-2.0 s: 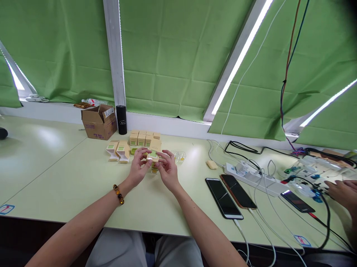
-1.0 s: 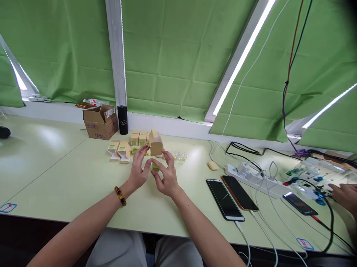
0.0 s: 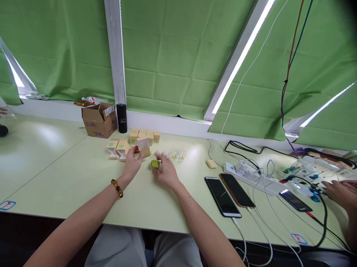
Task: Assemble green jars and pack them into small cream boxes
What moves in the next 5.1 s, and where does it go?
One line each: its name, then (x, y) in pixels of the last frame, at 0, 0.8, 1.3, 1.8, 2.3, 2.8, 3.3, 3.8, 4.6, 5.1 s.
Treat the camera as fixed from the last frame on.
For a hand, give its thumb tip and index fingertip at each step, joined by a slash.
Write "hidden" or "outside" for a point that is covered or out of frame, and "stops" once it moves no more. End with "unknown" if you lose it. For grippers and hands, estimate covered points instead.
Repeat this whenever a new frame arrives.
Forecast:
small cream box with green label: (144, 149) (152, 164) (153, 165) (153, 166) (152, 168) stops
green jar with clear lid: (156, 165) (169, 153) (164, 153) (159, 159) (157, 162) (153, 165) (153, 167) (153, 167) hidden hidden
left hand: (142, 153)/(140, 146) (150, 167)/(150, 155) (151, 158)/(154, 155) (147, 163)/(154, 152) (146, 164)/(154, 152) (147, 164)/(154, 153) (148, 165)/(154, 153) (151, 159)/(154, 153) (153, 162)/(154, 160) (151, 164)/(152, 162)
right hand: (156, 170)/(156, 158) (170, 155)/(173, 148) (166, 159)/(170, 149) (159, 164)/(160, 155) (159, 168)/(157, 160) (157, 163)/(153, 164) (155, 164)/(153, 165) (163, 161)/(163, 155) (157, 162)/(159, 157) (160, 165)/(158, 162)

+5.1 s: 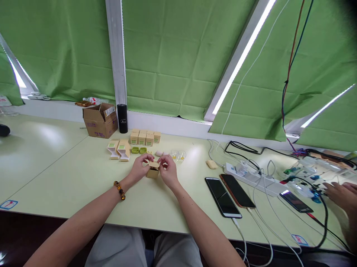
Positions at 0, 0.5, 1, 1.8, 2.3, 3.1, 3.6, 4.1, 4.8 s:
small cream box with green label: (153, 170) (153, 170) (153, 170) (154, 167) (155, 165) (155, 165) (157, 157) (162, 141) (158, 141)
left hand: (151, 164)/(152, 163) (148, 164)/(152, 161) (150, 165)/(150, 168) (143, 163)/(147, 163) (143, 163)/(147, 165) stops
right hand: (160, 165)/(158, 162) (158, 166)/(158, 165) (158, 167)/(157, 169) (161, 169)/(163, 164) (163, 170)/(164, 169) (162, 173)/(161, 157) (163, 158)/(163, 149) (167, 143)/(166, 138) (163, 147)/(159, 145)

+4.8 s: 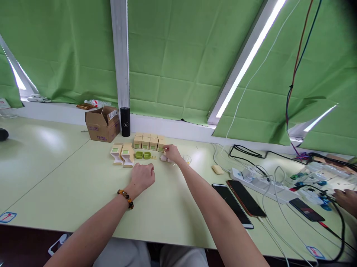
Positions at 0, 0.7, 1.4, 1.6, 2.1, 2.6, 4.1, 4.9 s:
small cream box with green label: (128, 154) (128, 154) (128, 154) (129, 150) (127, 149) (144, 145) (164, 165) (158, 158)
left hand: (150, 170)/(152, 172) (150, 170)/(151, 172) (134, 154)/(132, 147) (132, 154)/(126, 147) (131, 158)/(128, 153) (141, 156)/(140, 146) (155, 169)/(157, 156) (157, 168)/(150, 151)
right hand: (166, 151)/(162, 149) (161, 165)/(159, 165) (156, 176)/(155, 176) (156, 176)/(155, 175) (156, 176)/(154, 174) (157, 171)/(156, 165) (165, 171)/(170, 155) (171, 167)/(176, 156)

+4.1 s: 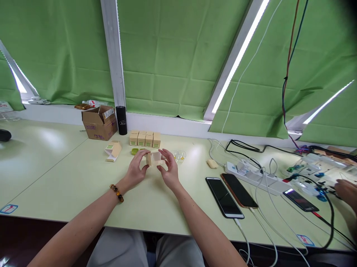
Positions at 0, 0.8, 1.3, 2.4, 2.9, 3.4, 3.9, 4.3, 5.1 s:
small cream box with green label: (155, 159) (148, 152) (151, 157) (152, 163) (155, 160) (154, 156) (152, 155) stops
left hand: (148, 164)/(150, 152) (149, 163)/(143, 146) (148, 158)/(145, 149) (152, 162)/(152, 157) (152, 165)/(154, 154) (152, 162)/(151, 154) (150, 159)/(148, 155) (150, 160)/(149, 155) (151, 162)/(150, 158)
right hand: (158, 165)/(163, 150) (164, 161)/(168, 151) (157, 164)/(156, 154) (156, 162)/(156, 155) (158, 160)/(159, 154) (158, 161)/(157, 154) (155, 165)/(155, 155) (155, 164)/(156, 154) (157, 161)/(156, 155)

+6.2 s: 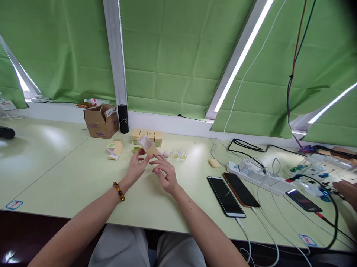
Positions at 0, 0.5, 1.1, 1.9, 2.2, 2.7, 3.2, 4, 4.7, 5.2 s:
small cream box with green label: (148, 147) (152, 157) (158, 164) (157, 165) (152, 168) (149, 169) stops
tiny yellow plastic piece: hidden hidden hidden hidden hidden hidden hidden (157, 147) (165, 151) (163, 153)
left hand: (150, 155)/(146, 150) (150, 160)/(148, 155) (153, 171)/(155, 164) (144, 154)/(143, 149) (144, 153)/(144, 148) (145, 151)/(143, 142) (138, 146)/(144, 146) (135, 140)/(143, 150) (149, 152)/(146, 143) (151, 155)/(150, 145)
right hand: (155, 170)/(151, 174) (159, 165)/(160, 171) (168, 163)/(165, 163) (163, 169)/(158, 163) (160, 173)/(153, 168) (162, 166)/(156, 161) (157, 156)/(155, 156) (159, 148)/(156, 148) (168, 153)/(168, 152) (165, 155)/(166, 153)

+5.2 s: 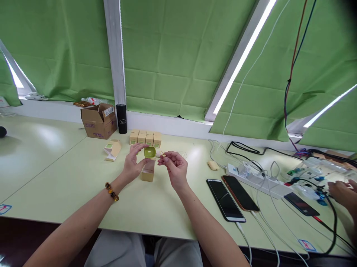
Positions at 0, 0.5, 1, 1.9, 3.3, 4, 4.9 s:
green jar base: (150, 152) (153, 155) (154, 161) (153, 164) (154, 165) (154, 161) (156, 161)
tiny yellow plastic piece: (162, 155) (163, 156) (159, 159) (156, 161) hidden hidden hidden
left hand: (150, 157)/(149, 146) (154, 161)/(152, 147) (149, 161)/(155, 150) (149, 163)/(152, 157) (151, 164)/(154, 159) (154, 163)/(152, 155) (151, 159)/(150, 162)
right hand: (164, 157)/(165, 154) (166, 158)/(167, 156) (163, 161)/(160, 159) (159, 165)/(155, 165) (159, 165)/(155, 164) (156, 167)/(156, 154) (159, 165)/(159, 157)

